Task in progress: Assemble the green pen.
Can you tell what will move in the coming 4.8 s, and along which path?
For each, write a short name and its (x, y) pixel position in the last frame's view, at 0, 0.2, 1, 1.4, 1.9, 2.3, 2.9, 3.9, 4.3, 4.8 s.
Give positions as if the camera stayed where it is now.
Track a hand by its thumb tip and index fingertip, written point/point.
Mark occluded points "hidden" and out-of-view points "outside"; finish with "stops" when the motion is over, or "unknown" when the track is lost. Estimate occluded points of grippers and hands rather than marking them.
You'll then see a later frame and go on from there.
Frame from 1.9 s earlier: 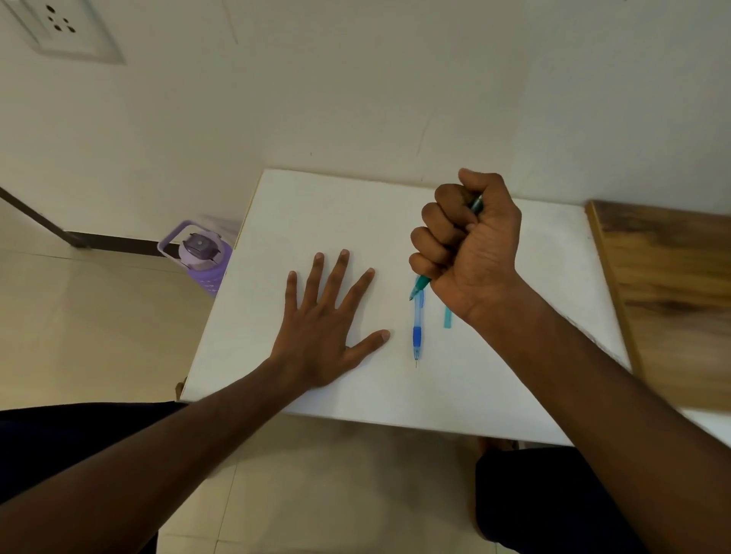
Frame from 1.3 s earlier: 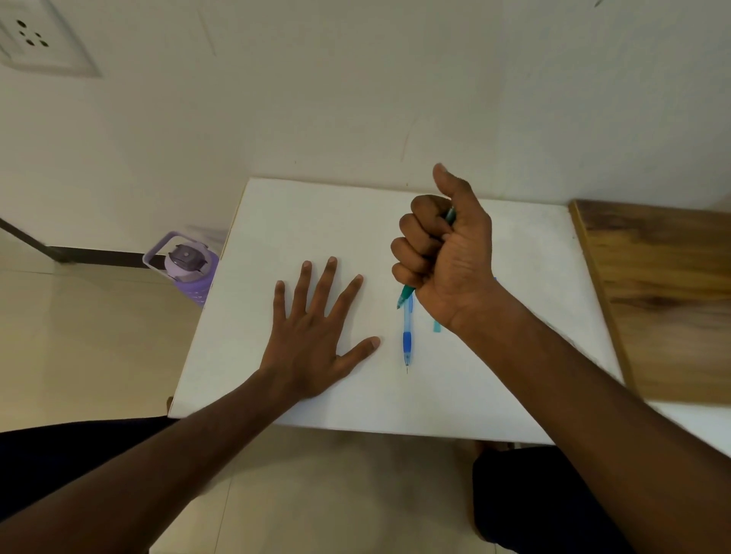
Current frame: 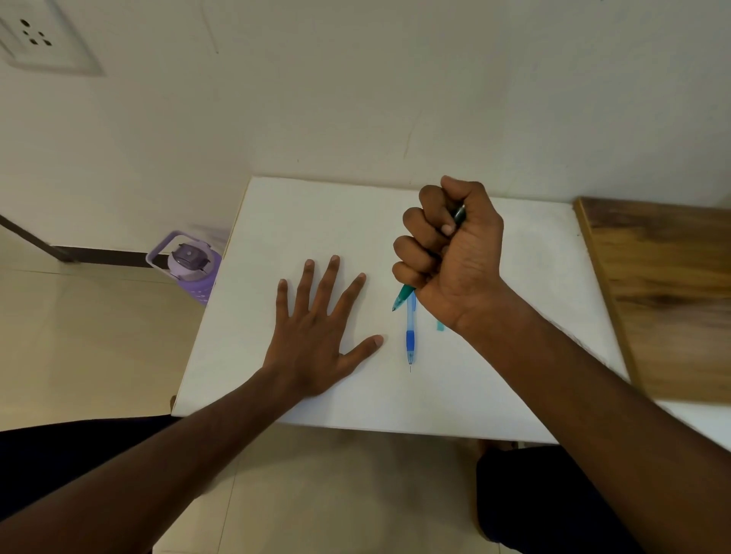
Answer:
right hand: (439, 186)/(448, 234) (436, 193)/(418, 214) (440, 185)/(401, 195) (430, 194)/(389, 188) (434, 193)/(392, 169) (444, 185)/(405, 187) (435, 195)/(413, 199) (418, 202)/(398, 212) (426, 188)/(395, 200) (427, 193)/(399, 197)

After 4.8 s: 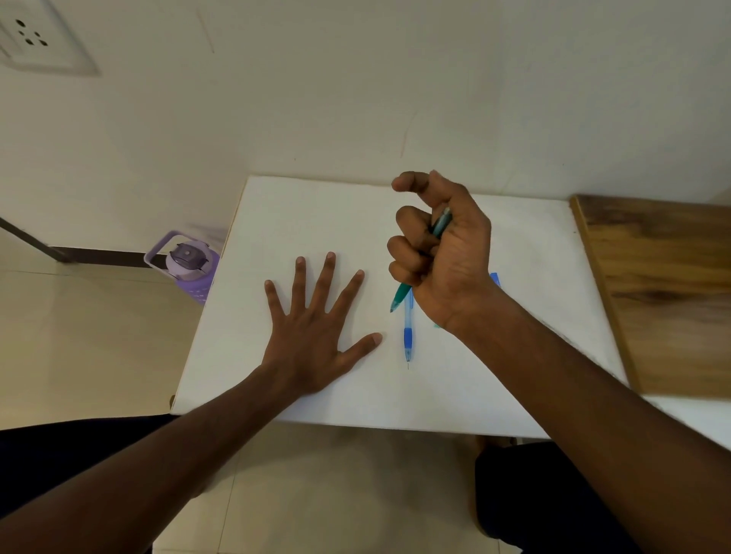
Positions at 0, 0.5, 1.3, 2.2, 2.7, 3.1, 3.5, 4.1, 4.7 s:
right hand: (422, 192)/(394, 196) (434, 184)/(403, 193) (431, 189)/(398, 186) (437, 198)/(407, 193) (429, 195)/(399, 183) (428, 194)/(401, 184) (444, 187)/(418, 176) (444, 189)/(422, 181) (432, 194)/(404, 175)

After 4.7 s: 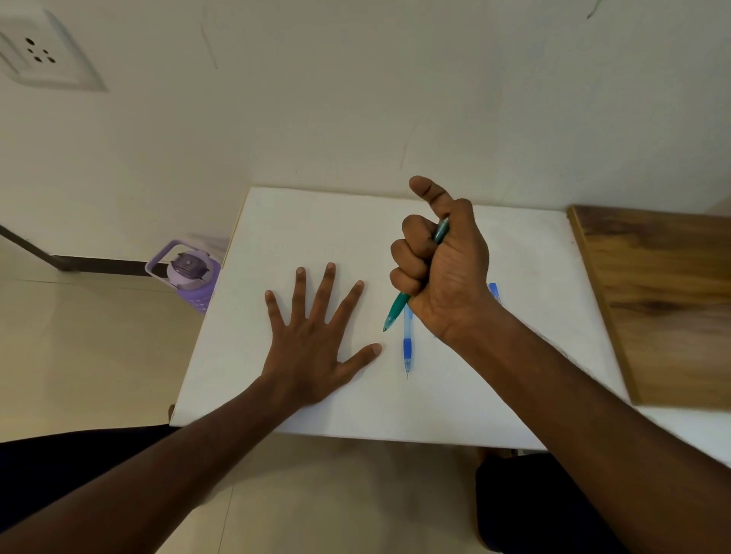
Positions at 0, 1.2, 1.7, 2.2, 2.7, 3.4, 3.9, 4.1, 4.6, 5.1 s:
right hand: (431, 208)/(403, 189) (423, 208)/(401, 203) (426, 207)/(409, 201) (430, 211)/(414, 198) (433, 205)/(422, 198) (415, 215)/(401, 201) (413, 207)/(398, 199) (411, 211)/(400, 199) (419, 207)/(411, 201) (420, 213)/(412, 201)

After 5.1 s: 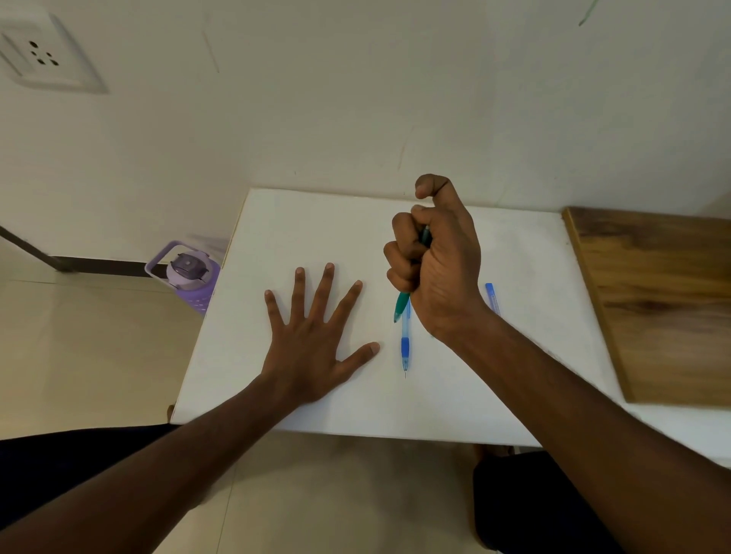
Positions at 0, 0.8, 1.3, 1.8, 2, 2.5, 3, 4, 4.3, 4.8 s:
right hand: (417, 214)/(409, 202) (416, 207)/(408, 197) (424, 200)/(414, 196) (427, 204)/(417, 201) (452, 203)/(426, 199) (444, 209)/(428, 200) (436, 215)/(423, 202) (435, 215)/(423, 199) (435, 209)/(422, 198) (437, 205)/(426, 200)

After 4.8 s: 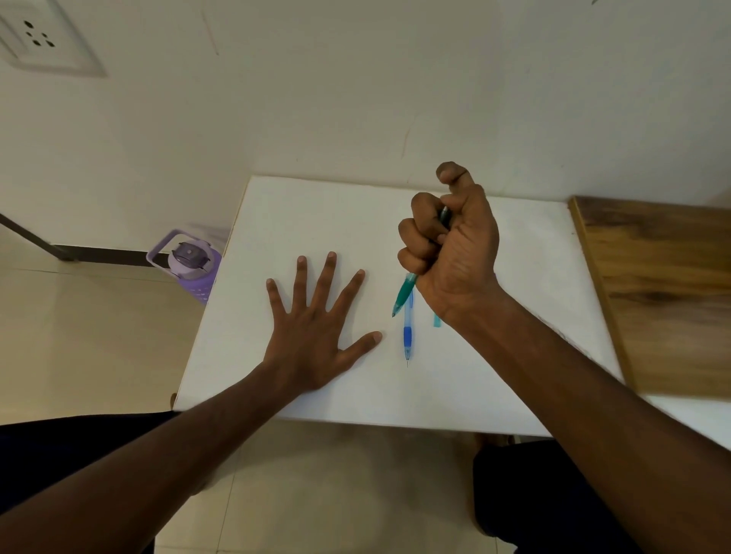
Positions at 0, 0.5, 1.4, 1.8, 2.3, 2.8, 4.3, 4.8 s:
green mechanical pencil: (419, 262) (421, 255) (419, 263) (422, 258) (426, 256) (425, 257) (439, 244) (412, 284)
left hand: (377, 332)/(356, 269) (377, 332)/(356, 269) (377, 332)/(356, 269) (376, 332)/(355, 269) (377, 332)/(356, 269) (377, 332)/(356, 269) (319, 274)/(387, 298) (404, 291)/(400, 295)
right hand: (443, 191)/(432, 185) (442, 187)/(422, 171) (438, 187)/(430, 177) (442, 186)/(434, 174) (447, 189)/(443, 177) (444, 187)/(443, 181) (474, 187)/(464, 185) (409, 214)/(409, 215)

